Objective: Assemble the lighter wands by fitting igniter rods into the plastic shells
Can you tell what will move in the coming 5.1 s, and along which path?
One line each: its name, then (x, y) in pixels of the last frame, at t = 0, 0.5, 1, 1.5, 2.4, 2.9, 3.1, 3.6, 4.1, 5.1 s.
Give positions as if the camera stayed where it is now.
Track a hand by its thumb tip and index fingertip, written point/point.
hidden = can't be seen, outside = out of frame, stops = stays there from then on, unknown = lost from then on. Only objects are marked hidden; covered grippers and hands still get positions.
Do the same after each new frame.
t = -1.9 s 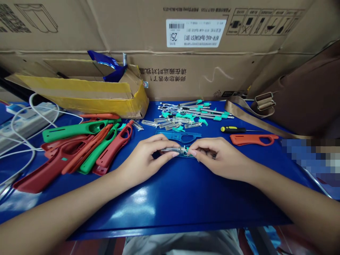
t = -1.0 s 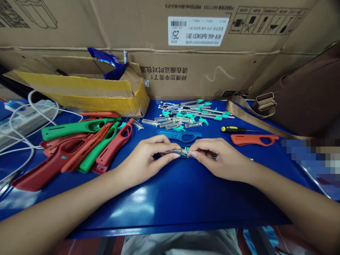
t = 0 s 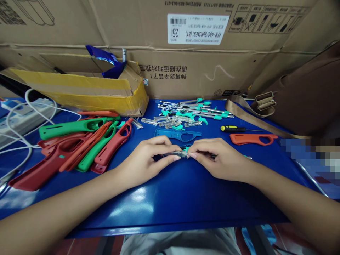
blue lighter body with igniter rod: (185, 152) (186, 153) (185, 152) (186, 152) (182, 152) (179, 153) stops
left hand: (177, 157)/(186, 152) (179, 159)/(186, 154) (179, 156)/(184, 150) (179, 159)/(186, 153) (172, 143)/(162, 156) (172, 145)/(166, 155) (170, 144)/(170, 147) (171, 154)/(171, 151) (170, 153)/(170, 151) (171, 156)/(171, 154)
right hand: (191, 155)/(188, 161) (192, 155)/(189, 162) (191, 151)/(188, 154) (190, 153)/(189, 158) (190, 154)/(183, 146) (189, 165)/(175, 151) (189, 164)/(175, 149) (190, 167)/(175, 153) (189, 165)/(175, 153) (190, 160)/(177, 149)

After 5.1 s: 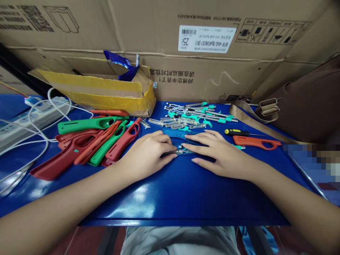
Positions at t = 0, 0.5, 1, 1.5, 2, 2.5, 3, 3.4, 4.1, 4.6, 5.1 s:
blue lighter body with igniter rod: (184, 151) (186, 151) (186, 151) (186, 152) (186, 151) (185, 152) (186, 151) (188, 151) (191, 153) stops
left hand: (176, 155)/(177, 153) (177, 152)/(179, 151) (175, 153)/(177, 152) (175, 153)/(177, 152) (176, 154)/(179, 148) (174, 153)/(176, 154) (177, 152)/(177, 147) (176, 155)/(177, 151) (176, 157)/(188, 155) stops

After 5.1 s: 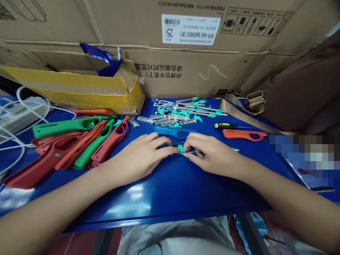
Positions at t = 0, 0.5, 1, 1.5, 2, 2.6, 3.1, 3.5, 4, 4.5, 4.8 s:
blue plastic shell half: (173, 132) (173, 132) (173, 132) (173, 132) (173, 132) (173, 132) (173, 132) (173, 132) (173, 132) (179, 137) (178, 136)
left hand: (165, 155)/(179, 152) (168, 155)/(173, 151) (169, 155)/(171, 153) (169, 155)/(173, 153) (170, 155)/(173, 154) (169, 156)/(175, 149) (170, 159)/(182, 155) (170, 158)/(181, 155) (171, 159)/(181, 153) (169, 148)/(176, 136) (165, 144)/(172, 129)
right hand: (186, 154)/(186, 155) (189, 151)/(188, 154) (192, 151)/(186, 154) (194, 149)/(193, 151) (187, 170)/(172, 153) (197, 149)/(191, 149) (196, 150)/(196, 155) (195, 149)/(195, 153) (190, 149)/(190, 148) (194, 141)/(194, 140) (194, 133)/(194, 129)

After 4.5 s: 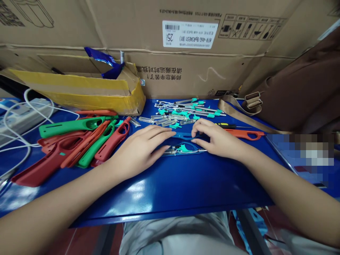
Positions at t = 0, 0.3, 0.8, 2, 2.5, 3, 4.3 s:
blue plastic shell half: (179, 136) (178, 135) (179, 146) (179, 149) (178, 148) (181, 144) (179, 147)
left hand: (169, 147)/(177, 135) (166, 143)/(172, 129) (171, 155)/(171, 143) (168, 158)/(170, 148) (169, 155)/(171, 147) (169, 150)/(172, 142) (173, 157)/(177, 150)
right hand: (194, 140)/(194, 139) (193, 132)/(194, 129) (187, 152)/(181, 140) (186, 157)/(182, 146) (189, 152)/(181, 147) (193, 151)/(189, 148) (191, 153)/(185, 147)

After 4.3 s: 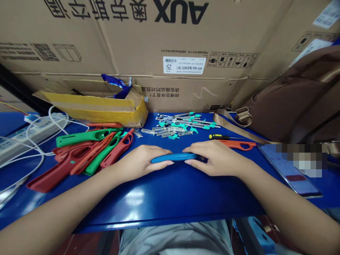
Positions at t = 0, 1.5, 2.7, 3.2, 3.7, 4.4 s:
blue lighter body with igniter rod: (178, 158) (167, 142) (175, 155) (181, 152) (183, 156) (184, 156)
blue plastic shell half: (177, 156) (166, 142) (173, 155) (179, 151) (180, 155) (180, 156)
black and yellow screwdriver: (220, 137) (220, 137) (220, 137) (219, 136) (217, 136) (215, 132)
left hand: (171, 165)/(175, 159) (157, 149)/(158, 143) (169, 161)/(167, 164) (170, 159)/(170, 149) (166, 161)/(168, 150) (167, 163)/(168, 155)
right hand: (187, 161)/(183, 156) (205, 141)/(203, 139) (188, 156)/(193, 158) (199, 149)/(202, 148) (208, 137)/(211, 135) (210, 134)/(212, 132)

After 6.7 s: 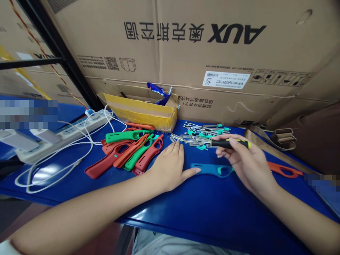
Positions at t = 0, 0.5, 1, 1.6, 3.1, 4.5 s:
black and yellow screwdriver: (222, 143) (234, 150) (237, 153) (241, 150) (241, 151) (238, 146)
tiny silver screw: hidden (199, 155) (201, 159) (201, 152) (200, 151) (198, 148)
left hand: (201, 170)/(182, 145) (204, 164)/(206, 153) (203, 161)/(203, 162) (199, 151)/(202, 149) (202, 151)/(203, 150) (202, 149)/(200, 140)
right hand: (228, 138)/(221, 138) (243, 141)/(240, 145) (246, 143)/(242, 148) (254, 142)/(249, 146) (255, 140)/(248, 148) (247, 143)/(241, 145)

